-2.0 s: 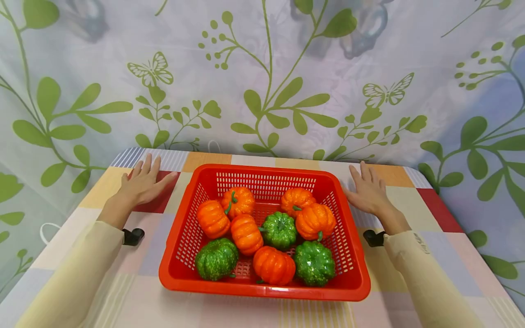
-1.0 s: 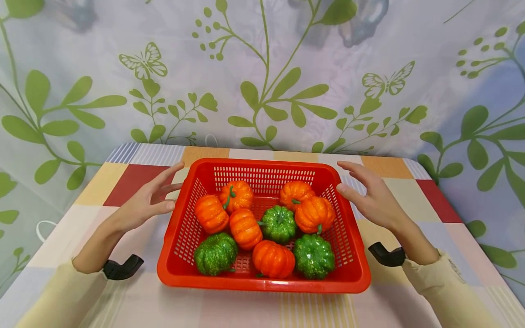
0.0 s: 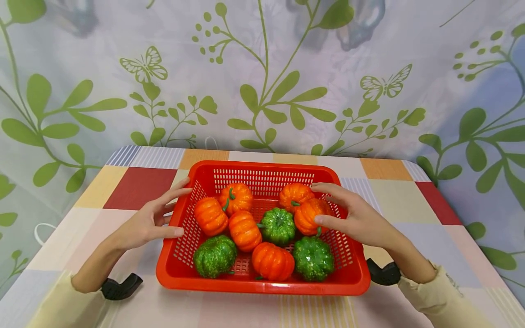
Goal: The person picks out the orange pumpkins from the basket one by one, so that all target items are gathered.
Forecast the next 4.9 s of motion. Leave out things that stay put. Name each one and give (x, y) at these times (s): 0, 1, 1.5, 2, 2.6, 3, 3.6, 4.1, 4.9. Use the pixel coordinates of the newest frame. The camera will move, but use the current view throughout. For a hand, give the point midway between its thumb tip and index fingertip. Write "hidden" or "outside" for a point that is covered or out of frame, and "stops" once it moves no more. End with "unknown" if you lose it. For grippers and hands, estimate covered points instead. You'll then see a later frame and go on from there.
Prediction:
orange pumpkin: (313, 217) (313, 217) (310, 217) (312, 217) (316, 214) (320, 209) (324, 210) (330, 204) (348, 200)
right hand: (317, 204) (312, 212) (312, 214) (313, 213) (318, 210) (325, 204) (332, 201) (342, 200) (360, 196)

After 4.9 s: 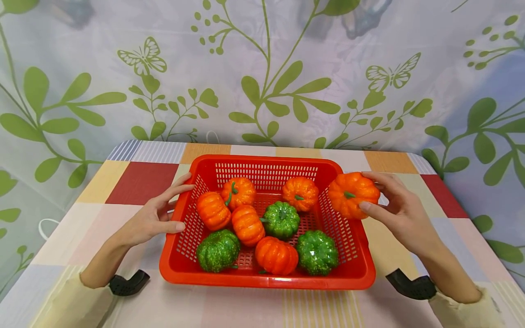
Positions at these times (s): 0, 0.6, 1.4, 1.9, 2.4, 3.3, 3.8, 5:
orange pumpkin: (354, 195) (368, 193) (380, 192) (385, 196) (383, 199) stops
right hand: (366, 191) (383, 188) (393, 191) (399, 193) (398, 195) (399, 197) (402, 195) (377, 185)

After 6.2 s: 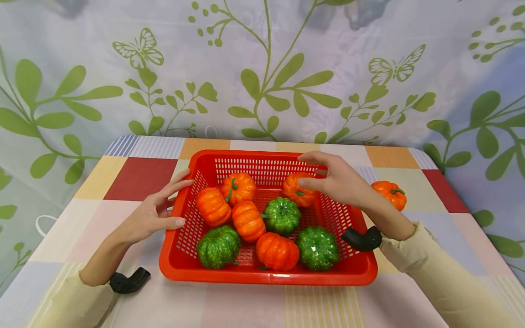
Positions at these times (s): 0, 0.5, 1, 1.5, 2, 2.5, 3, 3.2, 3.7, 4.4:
orange pumpkin: (299, 190) (299, 190) (297, 189) (297, 190) (298, 188) (297, 184) (296, 185) (297, 185) (301, 181) (320, 186)
right hand: (301, 171) (293, 178) (298, 182) (300, 182) (300, 182) (302, 178) (302, 177) (302, 178) (310, 178) (328, 179)

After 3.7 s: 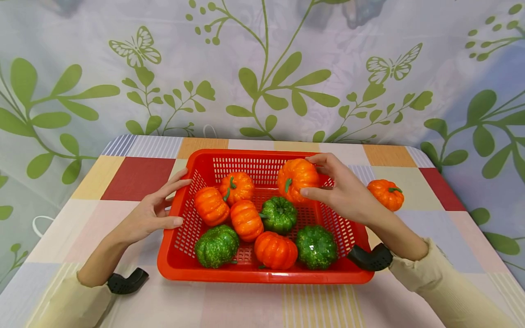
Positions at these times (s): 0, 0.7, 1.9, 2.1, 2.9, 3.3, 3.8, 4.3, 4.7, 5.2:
orange pumpkin: (299, 180) (318, 184) (364, 200) (367, 201) (405, 197) (423, 187) (437, 190) (427, 197) (421, 199) (421, 199)
right hand: (308, 176) (326, 178) (372, 194) (375, 197) (415, 193) (437, 183) (450, 185) (440, 191) (432, 193) (435, 194)

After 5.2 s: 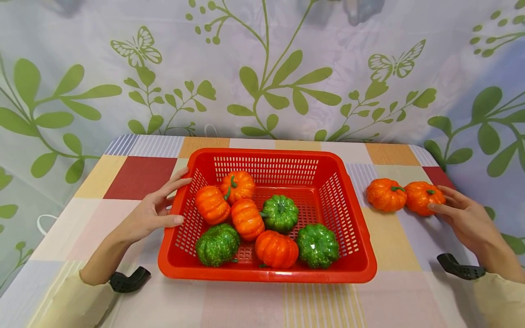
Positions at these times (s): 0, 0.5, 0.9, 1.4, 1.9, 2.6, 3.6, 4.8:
right hand: (439, 193) (437, 192) (434, 191) (441, 183) (433, 172) (340, 200) (280, 240) (278, 241)

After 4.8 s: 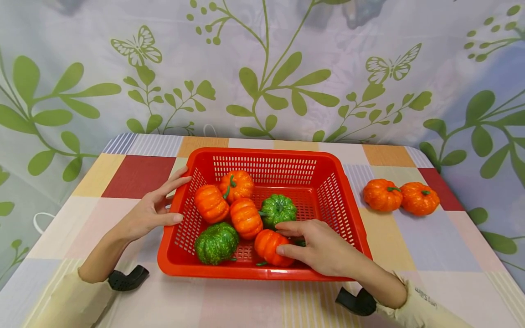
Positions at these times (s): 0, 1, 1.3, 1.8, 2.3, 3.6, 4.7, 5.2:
orange pumpkin: (275, 248) (276, 245) (277, 235) (285, 227) (301, 225) (378, 220) (399, 227) (396, 227)
right hand: (277, 239) (280, 244) (283, 231) (295, 224) (307, 216) (390, 219) (412, 228) (408, 226)

